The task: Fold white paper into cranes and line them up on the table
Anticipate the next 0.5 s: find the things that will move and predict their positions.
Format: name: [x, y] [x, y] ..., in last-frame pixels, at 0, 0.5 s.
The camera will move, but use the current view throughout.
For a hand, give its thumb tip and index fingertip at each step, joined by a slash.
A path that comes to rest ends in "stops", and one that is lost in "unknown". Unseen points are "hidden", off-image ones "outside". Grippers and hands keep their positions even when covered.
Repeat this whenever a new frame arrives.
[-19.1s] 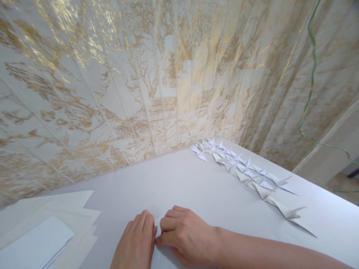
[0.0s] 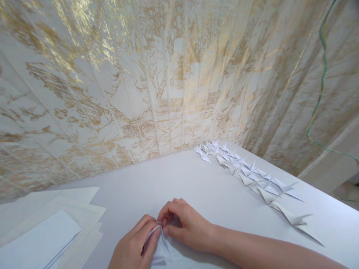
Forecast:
right hand: [167, 231]/[160, 226] [161, 242]/[161, 228]

